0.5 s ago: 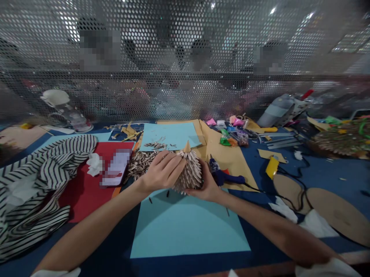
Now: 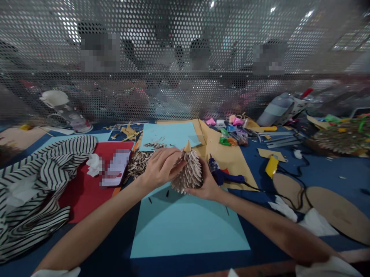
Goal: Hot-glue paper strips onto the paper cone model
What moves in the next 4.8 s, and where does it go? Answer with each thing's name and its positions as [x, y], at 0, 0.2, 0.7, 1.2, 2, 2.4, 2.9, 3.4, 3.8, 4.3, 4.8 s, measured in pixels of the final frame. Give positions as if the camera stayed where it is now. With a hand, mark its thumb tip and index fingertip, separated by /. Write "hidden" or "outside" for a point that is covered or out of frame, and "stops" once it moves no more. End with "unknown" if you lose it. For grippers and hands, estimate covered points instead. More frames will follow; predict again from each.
spiky paper cone model: [188, 170] [188, 170] [188, 170] [188, 170] [189, 170] [188, 170] [188, 170] [188, 170] [188, 169] [189, 167] [187, 162]
left hand: [183, 163]/[183, 156] [182, 163]/[184, 158] [182, 163]/[186, 160] [182, 163]/[186, 159] [181, 164]/[187, 160] [181, 164]/[187, 160] [180, 163]/[187, 160] [180, 163]/[187, 160] [184, 164]/[186, 149] [188, 174]/[188, 145] [191, 171]/[182, 145]

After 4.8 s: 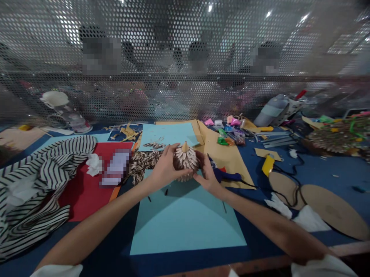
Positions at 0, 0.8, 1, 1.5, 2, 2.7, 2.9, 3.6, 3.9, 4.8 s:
left hand: [190, 169]/[181, 145] [192, 171]/[179, 146] [190, 174]/[175, 147] [158, 180]/[164, 173] [167, 189]/[168, 189] [146, 167]/[149, 166] [147, 166]/[147, 166] [159, 181]/[163, 176] [156, 186]/[167, 177] [141, 162]/[147, 159]
right hand: [193, 173]/[196, 152] [193, 174]/[193, 153] [198, 167]/[200, 150] [224, 178]/[215, 168] [215, 176]/[213, 168] [209, 173]/[211, 171] stops

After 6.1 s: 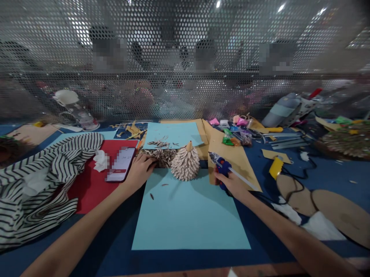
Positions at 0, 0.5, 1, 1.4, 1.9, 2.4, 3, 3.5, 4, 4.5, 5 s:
blue hot glue gun: [223, 166] [222, 166] [222, 166] [222, 167] [222, 166] [222, 166] [222, 166] [221, 167] [216, 168] stops
left hand: [154, 163]/[156, 161] [152, 155]/[153, 158] [152, 155]/[155, 158] [153, 156]/[155, 155] [159, 156]/[161, 156] [159, 156]/[160, 156] [155, 156]/[157, 154] [157, 155]/[155, 154] [154, 155]/[160, 155] [151, 158]/[159, 157] [149, 159]/[157, 159]
right hand: [213, 172]/[214, 172] [213, 172]/[214, 172] [214, 172]/[214, 172] [214, 172]/[214, 172] [214, 173]/[214, 172] [214, 172]/[215, 174] [214, 172]/[214, 172] [219, 175]/[219, 169] [220, 177]/[220, 170] stops

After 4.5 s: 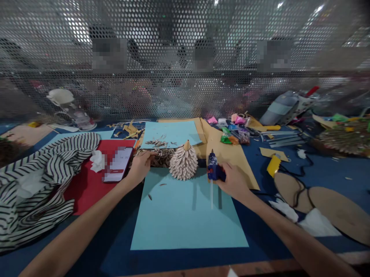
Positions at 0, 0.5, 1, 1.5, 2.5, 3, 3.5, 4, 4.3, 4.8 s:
blue hot glue gun: [213, 168] [213, 168] [214, 168] [213, 168] [213, 168] [217, 168] [230, 177] [225, 178] [226, 180] [224, 183]
small brown paper strip: hidden hidden hidden hidden hidden [157, 154] [175, 163] [187, 172] stops
left hand: [148, 158]/[156, 157] [147, 159]/[155, 159] [154, 160]/[162, 158] [164, 166]/[168, 166] [158, 158]/[161, 158] [153, 154]/[155, 154] [172, 167]/[172, 165] [186, 175]/[186, 172] [187, 172]/[184, 172] [187, 170]/[186, 177]
right hand: [217, 177]/[217, 168] [217, 177]/[217, 168] [217, 177]/[217, 168] [216, 177]/[217, 168] [217, 177]/[217, 168] [217, 176]/[217, 169] [219, 182]/[216, 184] [214, 183]/[212, 187] [212, 184]/[212, 191] [211, 185]/[220, 200]

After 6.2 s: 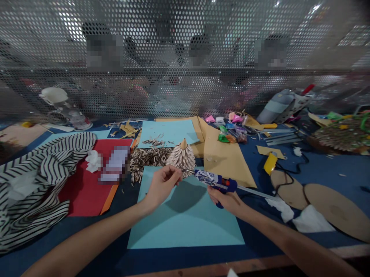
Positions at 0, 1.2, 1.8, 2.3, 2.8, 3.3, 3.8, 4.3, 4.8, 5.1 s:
spiky paper cone model: [182, 160] [182, 160] [182, 160] [181, 159] [188, 164] [187, 167] stops
blue hot glue gun: [219, 183] hidden [219, 166] stops
small brown paper strip: [184, 172] [183, 172] [179, 170] [181, 173] [177, 160] hidden hidden hidden hidden hidden
left hand: [183, 170]/[180, 178] [183, 171]/[180, 178] [179, 169]/[178, 176] [181, 172]/[179, 178] [175, 164]/[177, 166] [179, 163]/[187, 157] [179, 165]/[189, 161] [180, 165]/[188, 160] [182, 166]/[187, 158] [181, 166]/[187, 157]

